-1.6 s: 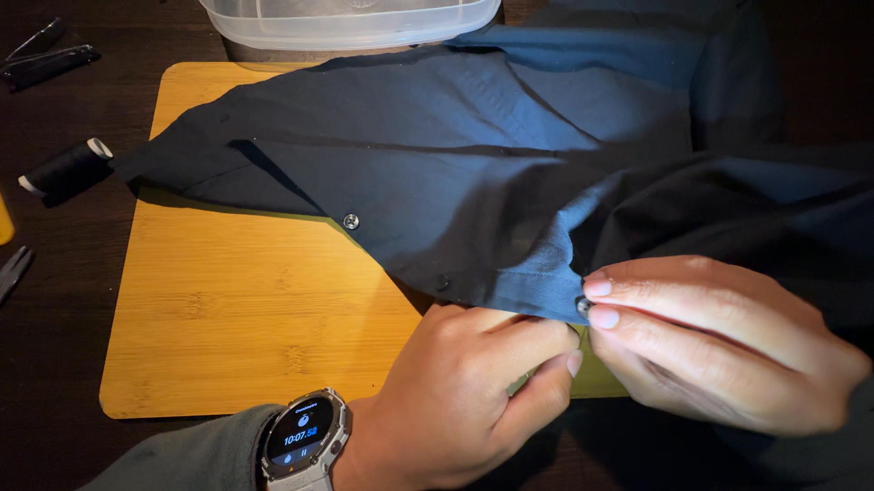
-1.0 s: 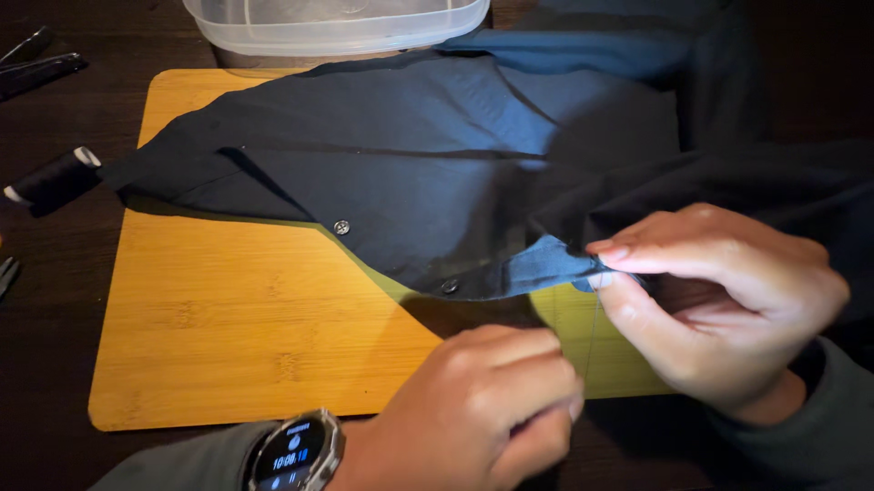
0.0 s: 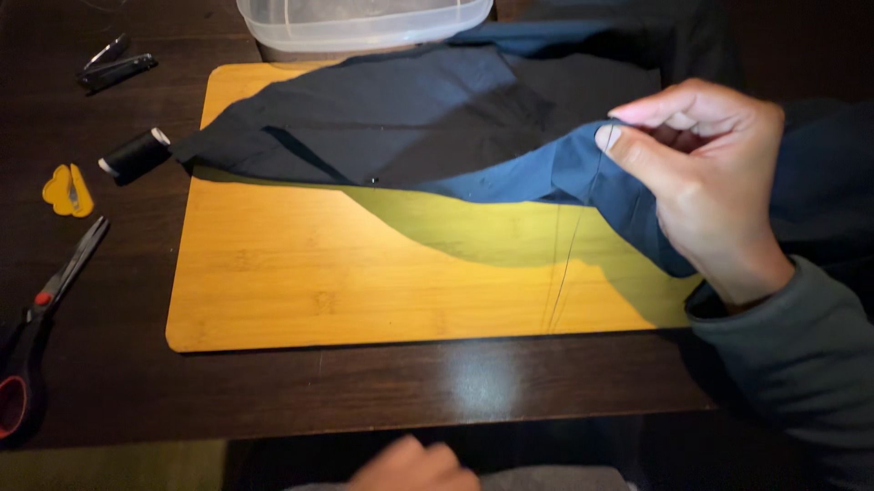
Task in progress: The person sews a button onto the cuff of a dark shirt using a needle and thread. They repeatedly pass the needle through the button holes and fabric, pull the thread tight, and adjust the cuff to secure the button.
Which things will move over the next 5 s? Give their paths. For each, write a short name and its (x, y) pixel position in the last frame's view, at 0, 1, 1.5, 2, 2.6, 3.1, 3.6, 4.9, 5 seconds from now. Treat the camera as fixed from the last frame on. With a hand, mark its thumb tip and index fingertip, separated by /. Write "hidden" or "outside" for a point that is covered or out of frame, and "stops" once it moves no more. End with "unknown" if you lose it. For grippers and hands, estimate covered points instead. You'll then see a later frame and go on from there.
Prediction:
dark navy shirt: (553, 136) (579, 140) (602, 139) (630, 136) (589, 115) (552, 117) (541, 105) (543, 92) (543, 92)
sewing needle with black thread: hidden hidden (40, 391) (656, 340) (574, 167) (542, 165) (537, 171) (548, 188) (550, 186)
small dark button: hidden hidden hidden hidden hidden hidden (558, 173) (577, 196) (577, 195)
right hand: (611, 134)/(621, 124) (626, 134)/(630, 122) (601, 133)/(603, 118) (590, 167)/(591, 154) (575, 166)/(570, 153) (574, 181)/(569, 168) (570, 187)/(571, 171) (577, 197)/(595, 178) (580, 199)/(596, 179)

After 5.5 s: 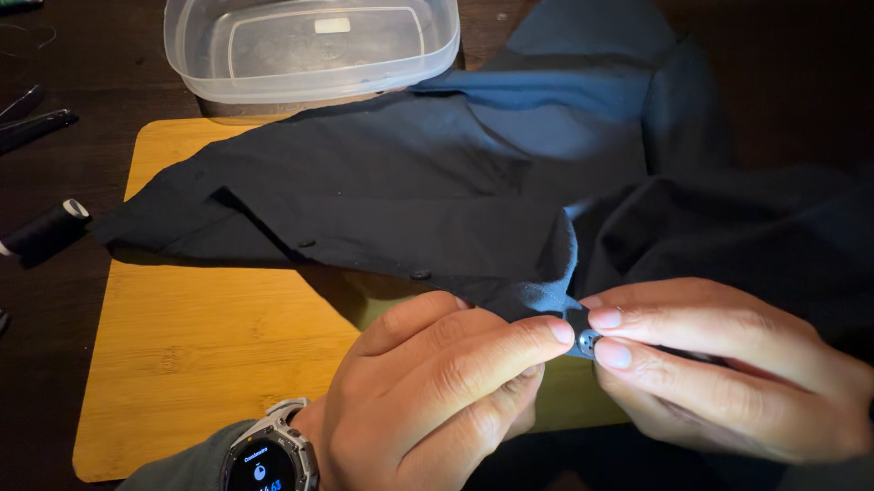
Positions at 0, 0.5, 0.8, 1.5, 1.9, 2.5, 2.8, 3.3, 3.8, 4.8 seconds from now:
small dark button: (589, 341) (580, 329) (572, 298) (572, 292) (570, 292) (571, 320) (557, 319) (555, 328) (574, 327) (570, 322)
left hand: (535, 353)/(525, 366) (537, 356)/(533, 359) (534, 334)/(516, 342) (535, 327)/(516, 333) (534, 321)/(514, 332) (536, 329)/(524, 314) (532, 323)/(515, 314) (541, 330)/(527, 313) (535, 332)/(531, 318) (540, 334)/(529, 322)
right hand: (589, 346)/(610, 335) (575, 328)/(598, 311) (589, 317)/(588, 302) (580, 312)/(583, 300) (576, 312)/(583, 296) (561, 300)/(586, 295) (555, 330)/(581, 316) (550, 330)/(572, 318) (569, 342)/(592, 319) (572, 326)/(585, 311)

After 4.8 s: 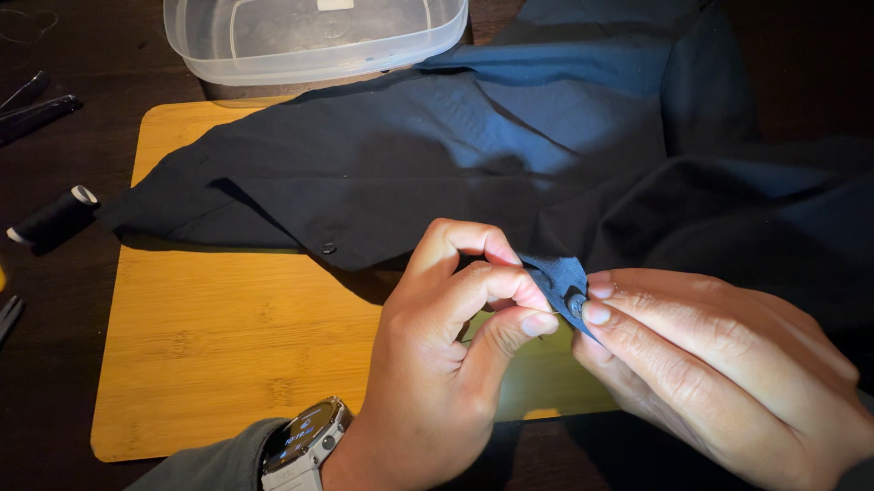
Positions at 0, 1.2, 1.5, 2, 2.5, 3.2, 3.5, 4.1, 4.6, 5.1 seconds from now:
dark navy shirt: (542, 173) (521, 176) (515, 174) (510, 174) (511, 178) (511, 175) (515, 176) (540, 187) (541, 182) (570, 195)
sewing needle with black thread: hidden (563, 305) (561, 300) (559, 297) (557, 299) (560, 298) (557, 299) (554, 303) (548, 264) (382, 51)
small dark button: (578, 304) (589, 292) (591, 279) (587, 280) (584, 284) (586, 285) (563, 295) (564, 295) (548, 294) (534, 293)
left hand: (546, 316)/(535, 304) (545, 318)/(534, 310) (543, 316)/(536, 308) (545, 313)/(538, 305) (538, 308)/(539, 304) (547, 316)/(550, 304) (543, 314)/(546, 302) (512, 329)/(537, 314) (543, 298)/(537, 263) (371, 43)/(379, 56)
right hand: (579, 308)/(593, 292) (570, 300)/(602, 269) (584, 286)/(607, 268) (581, 285)/(601, 269) (572, 282)/(599, 269) (569, 289)/(601, 273) (553, 307)/(578, 283) (564, 293)/(584, 276) (558, 284)/(566, 277) (543, 294)/(548, 288)

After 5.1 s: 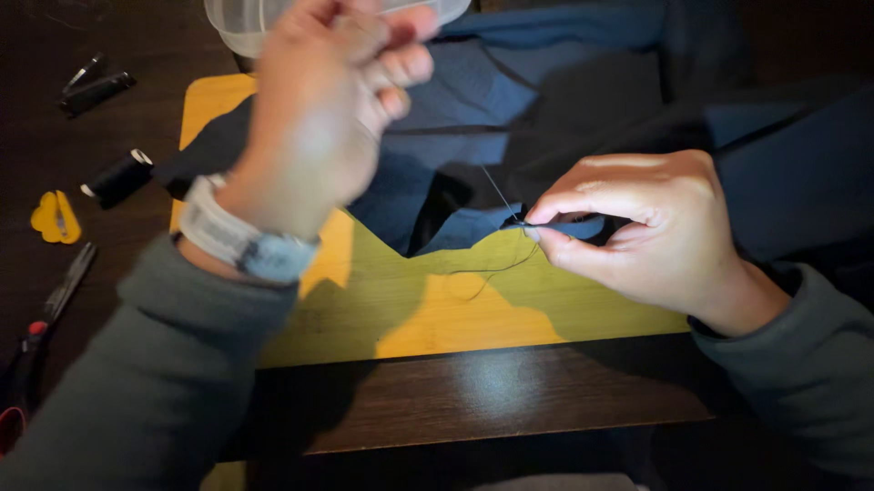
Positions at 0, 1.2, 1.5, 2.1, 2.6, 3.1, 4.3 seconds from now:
dark navy shirt: (553, 130) (500, 147) (516, 163) (520, 176) (524, 169) (518, 175) (554, 181)
sewing needle with black thread: (386, 14) (411, 153) (417, 189) hidden hidden hidden (542, 275)
small dark button: (524, 222) (523, 280) (523, 277) (534, 290) (539, 300) (534, 296) (562, 313)
left hand: (377, 8)/(384, 18) (470, 237)/(462, 235) (420, 158)/(410, 164) (506, 267)/(485, 269) (408, 180)/(414, 176) (451, 213)/(459, 166) (534, 274)/(564, 244)
right hand: (533, 224)/(536, 216) (547, 289)/(548, 270) (522, 274)/(520, 259) (540, 304)/(547, 274) (541, 302)/(544, 283) (532, 311)/(533, 290) (592, 324)/(575, 305)

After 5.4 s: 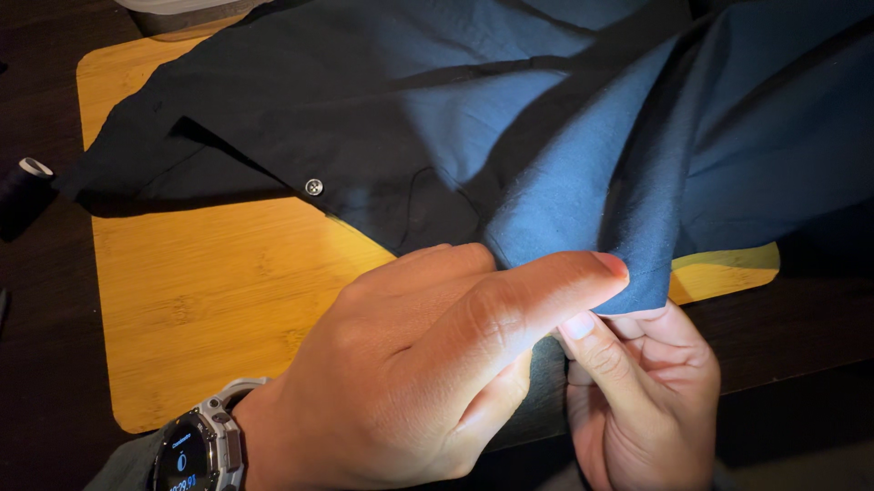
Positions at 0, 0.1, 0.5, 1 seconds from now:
left hand: (509, 315)/(585, 269) (504, 315)/(586, 269) (521, 312)/(589, 266) (555, 330)/(604, 275)
right hand: (579, 319)/(583, 267) (578, 319)/(584, 265) (575, 322)/(587, 269) (582, 326)/(585, 293)

